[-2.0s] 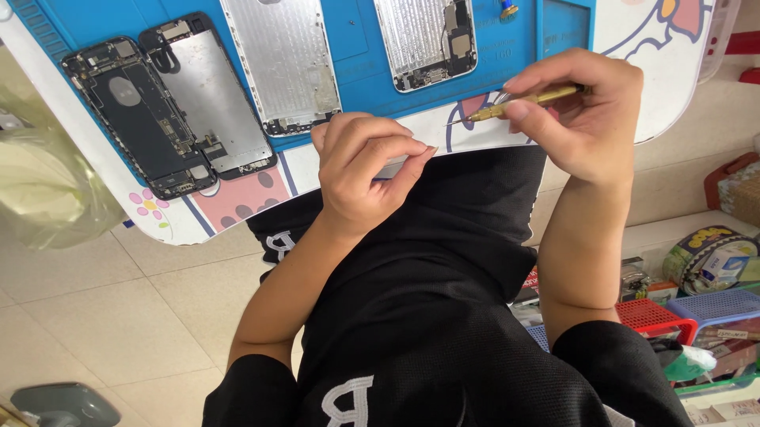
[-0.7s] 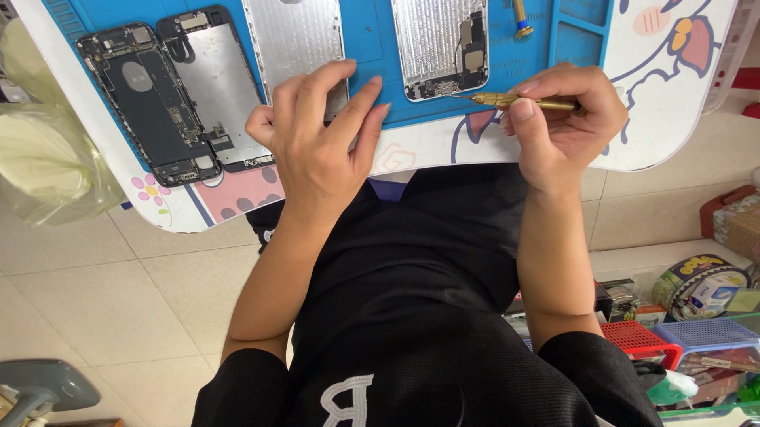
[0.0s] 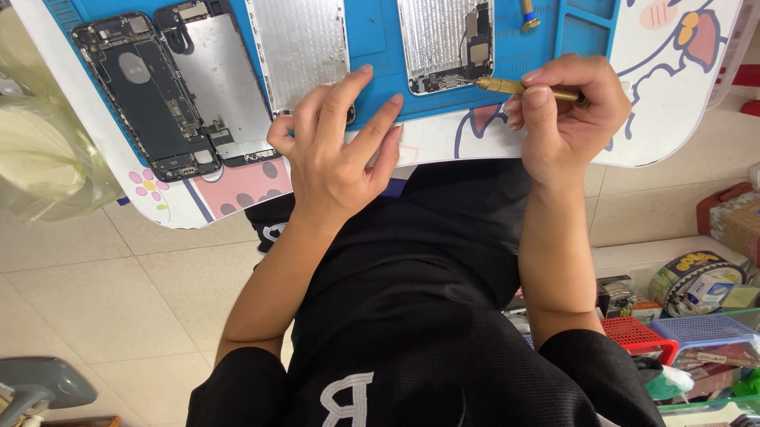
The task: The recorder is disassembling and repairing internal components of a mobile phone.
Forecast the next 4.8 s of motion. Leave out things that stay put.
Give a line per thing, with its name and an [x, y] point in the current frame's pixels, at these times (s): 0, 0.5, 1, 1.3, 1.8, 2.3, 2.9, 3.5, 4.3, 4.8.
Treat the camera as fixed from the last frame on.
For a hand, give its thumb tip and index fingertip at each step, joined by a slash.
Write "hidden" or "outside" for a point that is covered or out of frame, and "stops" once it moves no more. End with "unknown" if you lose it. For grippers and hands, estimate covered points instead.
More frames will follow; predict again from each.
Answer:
gold precision screwdriver with black cap: [526, 89] [526, 86] [525, 83] [528, 83] [540, 73] [514, 81] [504, 85] [480, 95] [465, 96] [456, 97]
left hand: [398, 127]/[399, 101] [391, 126]/[385, 103] [390, 121]/[388, 93] [392, 119]/[389, 86] [413, 137]/[410, 106] [422, 136]/[422, 89] [424, 130]/[420, 84] [419, 135]/[419, 89] stops
right hand: [535, 84]/[539, 85] [537, 81]/[541, 77] [533, 76]/[540, 72] [541, 74]/[544, 73] [536, 74]/[548, 63] [502, 84]/[501, 69] [487, 84]/[490, 74] [473, 101]/[482, 95] [447, 90]/[469, 62] [450, 108]/[457, 63]

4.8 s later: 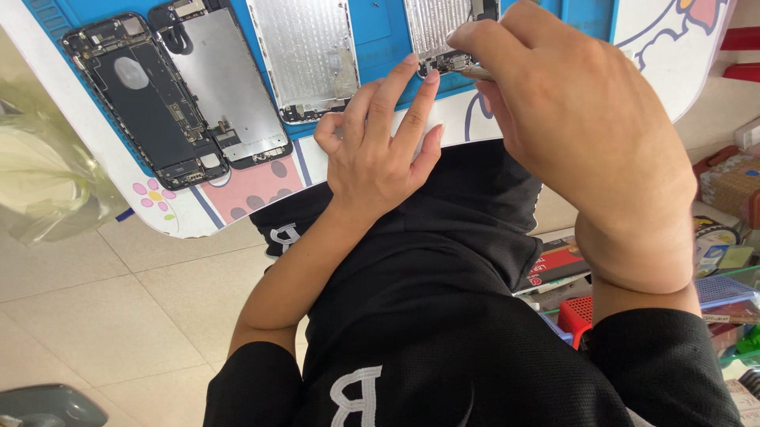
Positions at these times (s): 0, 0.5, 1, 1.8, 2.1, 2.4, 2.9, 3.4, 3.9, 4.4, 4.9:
gold precision screwdriver with black cap: [477, 74] [506, 70] [544, 83] [517, 95] [536, 61] [528, 63] [528, 62] [522, 54] [550, 37] [485, 88] [531, 154]
left hand: [430, 122]/[430, 72] [431, 124]/[428, 74] [443, 124]/[433, 89] [438, 125]/[429, 117] [402, 121]/[390, 124] [389, 79]/[382, 73] [397, 84]/[394, 74] [404, 85]/[403, 74] [453, 104]/[457, 90] [458, 113]/[473, 80] [518, 167]/[533, 136]
right hand: [471, 86]/[477, 37] [504, 82]/[493, 45] [532, 89]/[542, 39] [511, 101]/[517, 58] [527, 56]/[551, 40] [517, 59]/[560, 32] [518, 59]/[560, 34] [514, 53]/[551, 25] [581, 29]/[564, 27] [493, 91]/[513, 78] [725, 149]/[735, 121]

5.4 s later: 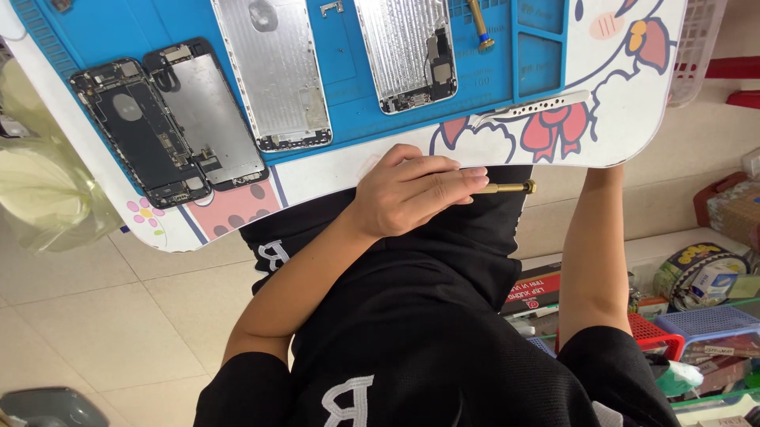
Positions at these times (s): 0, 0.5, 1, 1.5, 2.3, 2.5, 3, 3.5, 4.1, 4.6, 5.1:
gold precision screwdriver with black cap: [484, 189] [484, 187] [482, 188] [479, 190] [482, 194] [481, 194] [477, 195] [445, 202] [441, 205] [443, 206] [451, 109]
black smartphone: hidden hidden hidden hidden [694, 53] [701, 55] [696, 54] [692, 57] [670, 50] stops
left hand: [473, 204]/[483, 181] [476, 201]/[484, 177] [475, 202]/[485, 178] [474, 202]/[483, 179] [471, 207]/[479, 189] [471, 205]/[478, 187] [468, 208]/[477, 187] [441, 210]/[439, 186] [436, 213]/[436, 192] [427, 237]/[417, 196] [406, 173]/[402, 161]
right hand: [685, 100]/[718, 77] [645, 135]/[667, 108] [651, 154]/[662, 124] [634, 91]/[635, 58] [648, 79]/[702, 66] [684, 75]/[692, 76] [682, 82]/[695, 77] [671, 89]/[692, 74] [718, 92]/outside [488, 225]/[476, 197] [492, 122]/[477, 100]

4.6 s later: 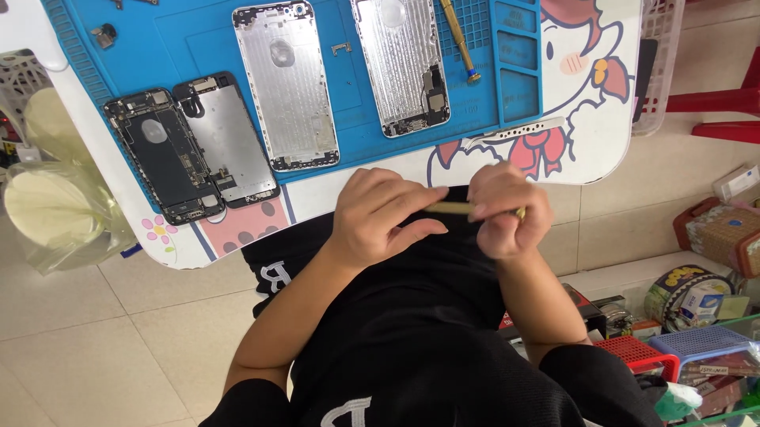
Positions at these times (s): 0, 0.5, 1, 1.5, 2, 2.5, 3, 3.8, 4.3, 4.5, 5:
gold precision screwdriver with black cap: [461, 208] [465, 124] [447, 127] [440, 127] [423, 135] [406, 128] [413, 128] [424, 128] [472, 128] [478, 123] [461, 122]
left hand: [447, 237]/[437, 199] [422, 184]/[419, 172] [419, 172]/[418, 162] [419, 172]/[418, 162] [419, 178]/[417, 167] stops
right hand: [503, 222]/[489, 200] [503, 132]/[486, 118] [468, 136]/[462, 123] [457, 138]/[456, 124] [414, 134]/[429, 132] [406, 139]/[420, 128] [403, 137]/[428, 122] [417, 137]/[424, 125] [470, 130]/[469, 115] [469, 122]/[474, 116] [456, 116]/[455, 116]

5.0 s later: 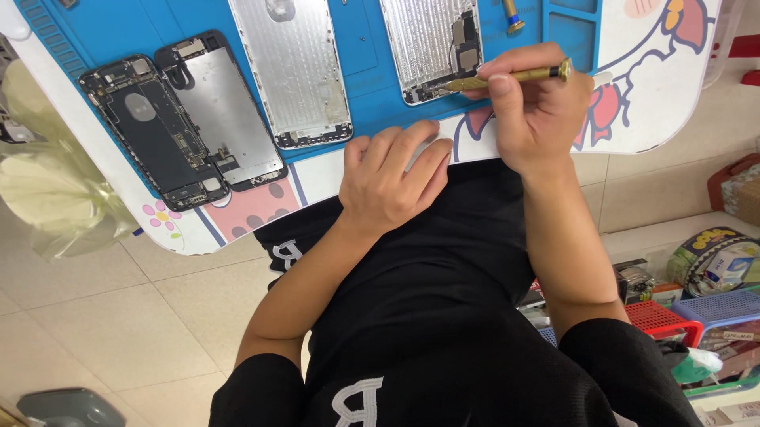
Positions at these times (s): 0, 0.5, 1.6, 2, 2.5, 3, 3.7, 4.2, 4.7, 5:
gold precision screwdriver with black cap: [501, 79] [502, 81] [527, 108] [524, 109] [531, 104] [526, 102] [502, 58] [442, 38] [419, 43] [431, 42]
left hand: [442, 151]/[441, 141] [442, 151]/[441, 139] [400, 119]/[391, 120] [394, 107]/[383, 99] [384, 133]/[377, 112] [391, 136]/[387, 115] [393, 139]/[388, 124] [386, 144]/[380, 127] stops
right hand: [496, 73]/[493, 71] [502, 71]/[498, 69] [531, 111]/[523, 98] [529, 108]/[524, 98] [539, 102]/[530, 93] [531, 103]/[526, 93] [447, 98]/[480, 105] [443, 91]/[448, 94] [436, 92]/[439, 96] [439, 96]/[442, 88]

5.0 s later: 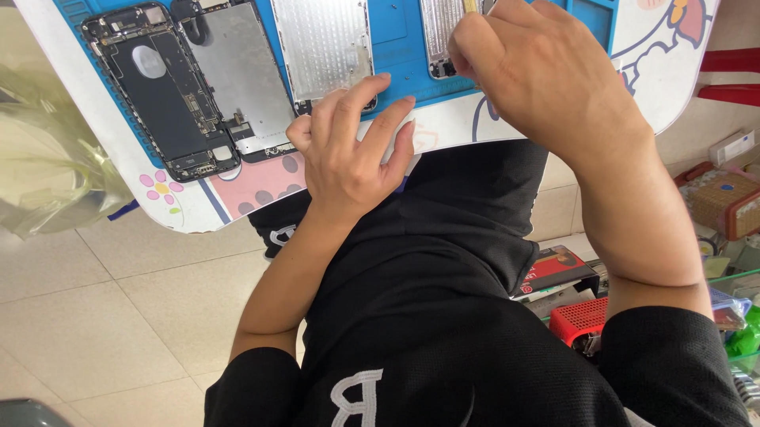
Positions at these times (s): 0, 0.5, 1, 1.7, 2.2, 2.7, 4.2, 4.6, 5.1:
gold precision screwdriver with black cap: [470, 7] [470, 11] hidden hidden [531, 51] [461, 25] [598, 4] [617, 25] [580, 62]
small dark phone component: hidden hidden [462, 77] [470, 79] [469, 84] [408, 76] stops
left hand: [410, 120]/[405, 101] [412, 120]/[407, 98] [413, 119]/[408, 98] [412, 119]/[409, 98] [409, 116]/[408, 96] [405, 113]/[405, 95] [414, 116]/[408, 86] [415, 118]/[410, 96] [437, 103]/[434, 87]
right hand: [472, 65]/[478, 56] [477, 62]/[483, 59] [462, 84]/[488, 50] [481, 79]/[504, 56] [480, 81]/[529, 66] [425, 74]/[460, 76] [519, 53]/[548, 51] [606, 63]/[596, 9] [634, 74]/[568, 54]

